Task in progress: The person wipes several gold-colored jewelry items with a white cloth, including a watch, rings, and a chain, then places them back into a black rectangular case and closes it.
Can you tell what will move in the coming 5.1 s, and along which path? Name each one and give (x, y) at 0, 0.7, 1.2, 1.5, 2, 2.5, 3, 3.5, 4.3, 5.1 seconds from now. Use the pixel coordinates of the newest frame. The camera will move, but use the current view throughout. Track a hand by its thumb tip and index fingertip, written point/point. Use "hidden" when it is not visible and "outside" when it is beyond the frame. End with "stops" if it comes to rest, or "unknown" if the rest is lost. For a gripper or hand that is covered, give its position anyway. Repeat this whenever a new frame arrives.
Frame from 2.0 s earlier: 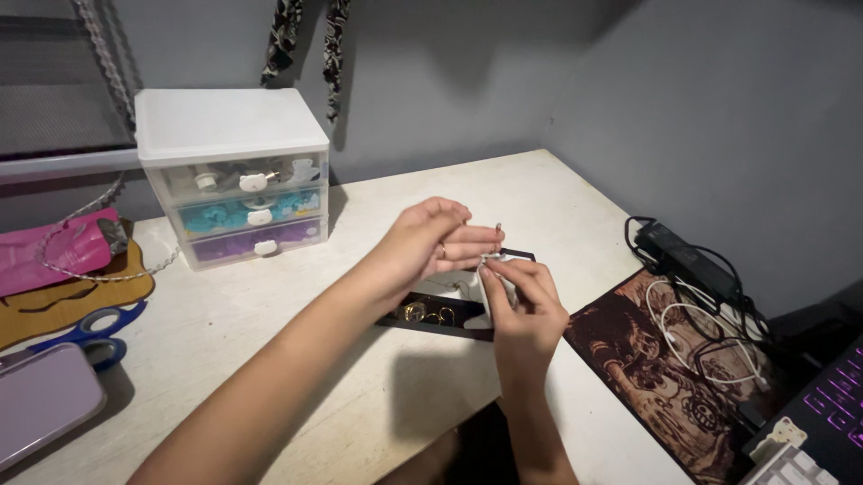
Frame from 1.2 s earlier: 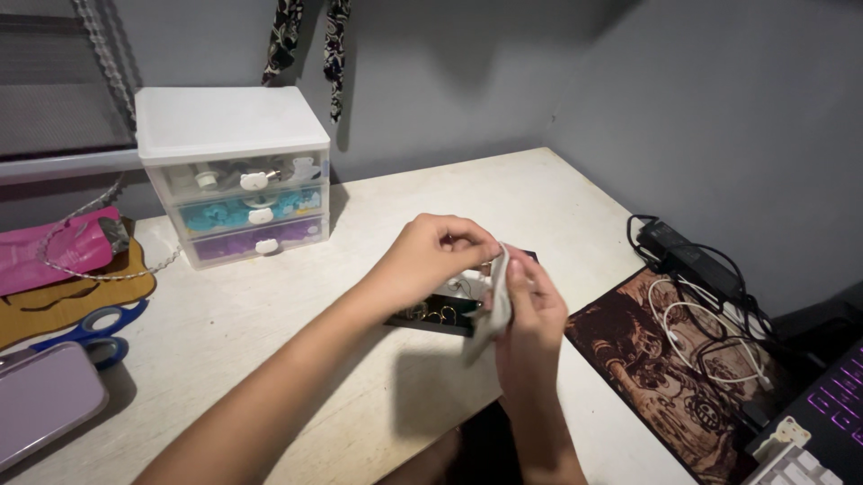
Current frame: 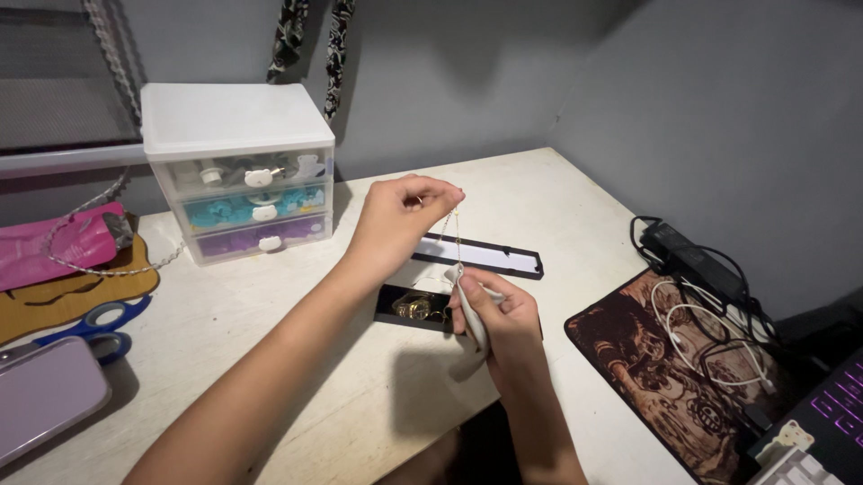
white polishing cloth: (471, 325) (465, 330) (461, 330) (459, 327) (458, 326) (504, 299) (489, 313) (479, 320) (469, 322) (463, 322)
gold chain bracelet with charms: (457, 238) (438, 225) (429, 224) (428, 227) (428, 231) (444, 236) (461, 241) (480, 247) (451, 232) (439, 231)
left hand: (458, 199)/(457, 197) (429, 167)/(429, 167) (419, 164)/(419, 165) (420, 165)/(419, 163) (417, 161)/(416, 159) (488, 241)/(494, 235) (496, 251)/(500, 252) (484, 229)/(487, 231) (447, 180)/(454, 178) (435, 166)/(435, 164)
right hand: (466, 281)/(450, 283) (451, 290)/(437, 290) (444, 296)/(436, 285) (442, 309)/(437, 299) (443, 316)/(440, 313) (515, 267)/(501, 255) (491, 272)/(479, 267) (479, 275)/(462, 276) (461, 288)/(448, 288) (446, 303)/(441, 297)

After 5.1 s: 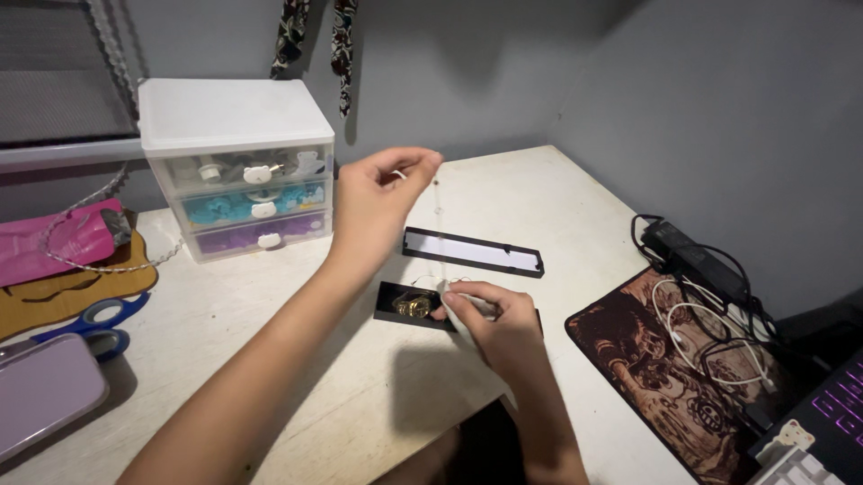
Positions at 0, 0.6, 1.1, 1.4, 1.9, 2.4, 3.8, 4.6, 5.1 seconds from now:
white polishing cloth: (464, 318) (576, 307) (591, 323) (593, 324) (580, 317) (572, 311) (488, 326) (491, 322) (495, 321)
gold chain bracelet with charms: (440, 226) (489, 277) (482, 291) (478, 318) (472, 316) stops
thin gold necklace with pendant: (429, 279) (429, 279) (447, 283) (456, 285) (469, 288) (467, 281) (459, 210) (449, 257) (485, 266)
left hand: (436, 161)/(436, 159) (486, 242)/(495, 244) (493, 262)/(501, 262) (477, 300)/(477, 302) (457, 287)/(460, 283) (460, 254)/(459, 257) (444, 169)/(448, 154) (478, 220)/(491, 226) (484, 263)/(482, 259)
right hand: (447, 299)/(443, 293) (601, 273)/(589, 260) (644, 288)/(624, 291) (641, 286)/(623, 290) (627, 279)/(611, 274) (608, 277)/(594, 263) (484, 273)/(478, 260) (493, 269)/(486, 257) (501, 265)/(491, 257)

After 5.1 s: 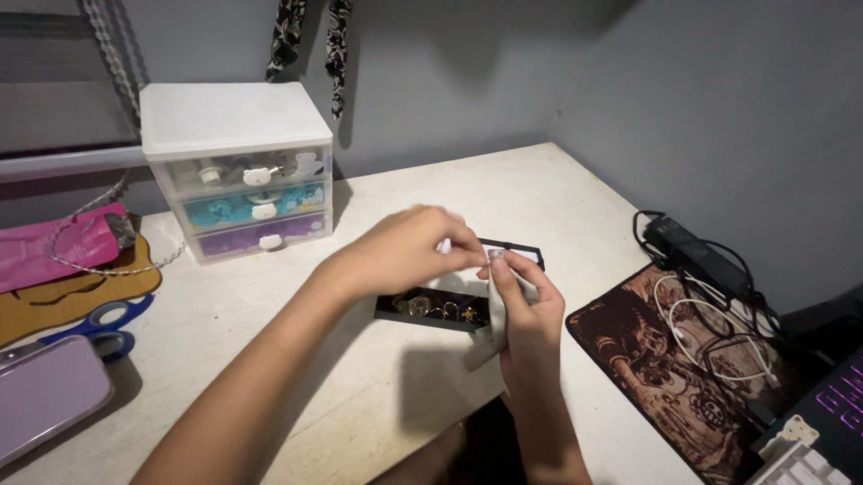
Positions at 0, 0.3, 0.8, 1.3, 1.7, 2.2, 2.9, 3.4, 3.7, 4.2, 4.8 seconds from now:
thin gold necklace with pendant: (483, 265) (480, 256) (467, 242) (446, 205) (394, 210) (431, 219) (481, 230) (461, 201) (443, 185) hidden hidden
left hand: (482, 262)/(480, 259) (474, 251)/(471, 248) (465, 216)/(463, 209) (430, 164)/(425, 156) (417, 178)/(413, 176) (487, 286)/(484, 275) (478, 207)/(470, 207) (450, 158)/(441, 159) (422, 137)/(415, 140) (439, 171)/(433, 174) (491, 229)/(481, 233)
right hand: (500, 264)/(490, 256) (491, 267)/(478, 256) (470, 275)/(458, 266) (480, 271)/(470, 260) (500, 264)/(487, 251) (504, 265)/(494, 250) (491, 270)/(483, 253) (488, 269)/(480, 253) (488, 268)/(480, 253) (481, 274)/(472, 265) (467, 281)/(462, 265)

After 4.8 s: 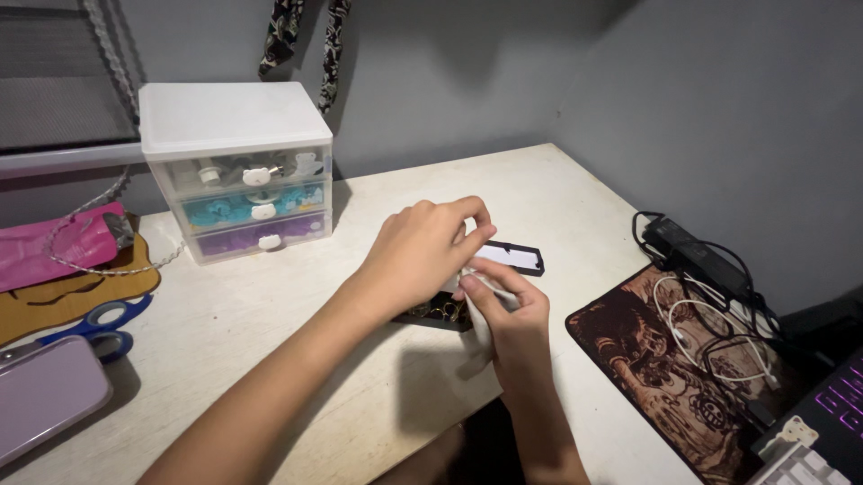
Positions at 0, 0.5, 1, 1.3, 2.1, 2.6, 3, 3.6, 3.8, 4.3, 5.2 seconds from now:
white polishing cloth: (480, 327) (471, 332) (482, 324) (487, 323) (483, 321) (463, 308) (457, 315) (487, 287) (473, 295) (478, 299) (483, 301)
thin gold necklace with pendant: hidden (439, 259) (456, 262) (479, 274) (439, 266) (489, 260) (480, 266) (484, 243) (497, 257) (506, 260) (508, 263)
left hand: (492, 230)/(481, 233) (444, 209)/(435, 212) (445, 248)/(450, 245) (477, 285)/(484, 260) (441, 240)/(469, 183) (488, 259)/(512, 183) (489, 254)/(516, 189) (482, 246)/(497, 123) (497, 254)/(551, 164) (505, 263)/(531, 182) (494, 272)/(498, 262)
right hand: (467, 281)/(463, 265) (460, 286)/(452, 270) (490, 268)/(482, 255) (501, 266)/(495, 253) (513, 264)/(511, 253) (502, 268)/(483, 259) (483, 276)/(474, 262) (522, 265)/(515, 250) (503, 270)/(498, 256) (515, 266)/(503, 263) (517, 265)/(512, 261)

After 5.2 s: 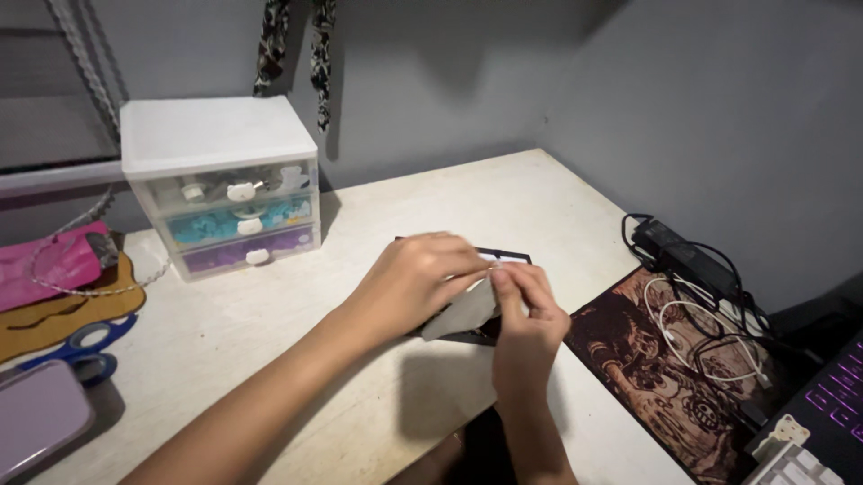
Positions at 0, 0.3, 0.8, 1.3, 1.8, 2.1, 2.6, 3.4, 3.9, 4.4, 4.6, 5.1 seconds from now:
white polishing cloth: (467, 309) (443, 311) (445, 320) (443, 311) (446, 312) (438, 312) (445, 319) (434, 315) (445, 310) (435, 319) stops
thin gold necklace with pendant: (489, 271) (464, 271) (465, 276) (459, 275) (461, 273) (460, 274) (464, 273) (461, 269) (461, 277) (445, 257) (403, 229) (467, 270)
left hand: (475, 280)/(479, 270) (443, 278)/(449, 270) (452, 291)/(455, 284) (449, 286)/(449, 278) (448, 282)/(451, 276) (447, 283)/(452, 274) (452, 287)/(458, 278) (449, 274)/(455, 267) (457, 288)/(463, 274) (427, 239)/(438, 231) (391, 206)/(402, 199) (452, 276)/(463, 269)
right hand: (499, 272)/(495, 268) (478, 280)/(470, 273) (479, 280)/(469, 276) (475, 279)/(467, 268) (480, 277)/(472, 271) (468, 282)/(463, 268) (473, 279)/(467, 276) (464, 280)/(456, 272) (462, 288)/(461, 274) (453, 286)/(450, 279) (466, 280)/(460, 272) (468, 286)/(470, 271)

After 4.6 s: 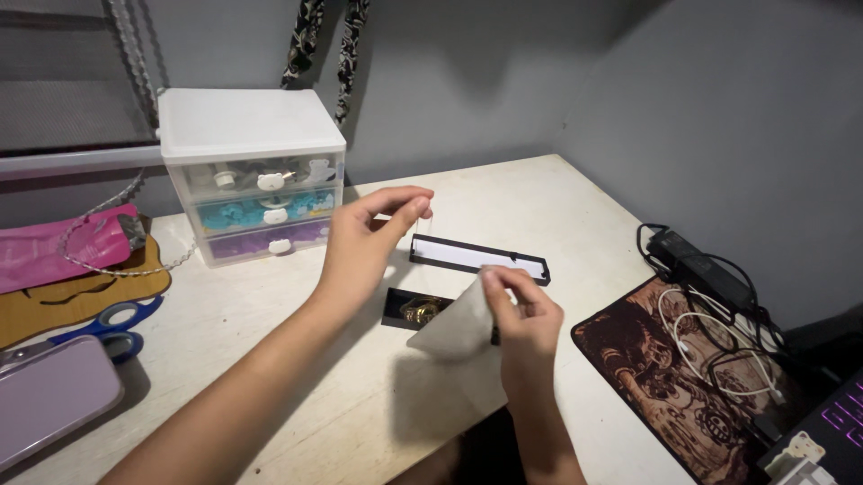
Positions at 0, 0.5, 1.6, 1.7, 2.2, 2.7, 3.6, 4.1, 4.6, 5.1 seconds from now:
white polishing cloth: (458, 323) (462, 318) (455, 331) (455, 329) (473, 316) (468, 308) (452, 327) (437, 321) (466, 300) (453, 320)
thin gold necklace with pendant: (430, 226) (491, 271) (419, 221) (408, 219) hidden hidden (487, 274) (468, 258) (452, 335) (484, 274)
left hand: (420, 204)/(430, 197) (477, 275)/(487, 269) (363, 166)/(373, 165) (345, 160)/(356, 161) (431, 232)/(441, 228) (453, 243)/(482, 247) (475, 283)/(482, 275) (453, 249)/(456, 238) (463, 265)/(475, 254) (477, 280)/(488, 269)
right hand: (490, 280)/(483, 273) (491, 286)/(493, 272) (474, 287)/(467, 280) (476, 284)/(471, 277) (521, 274)/(517, 261) (491, 282)/(491, 270) (483, 284)/(483, 280) (475, 287)/(475, 271) (506, 278)/(504, 263) (487, 285)/(492, 271)

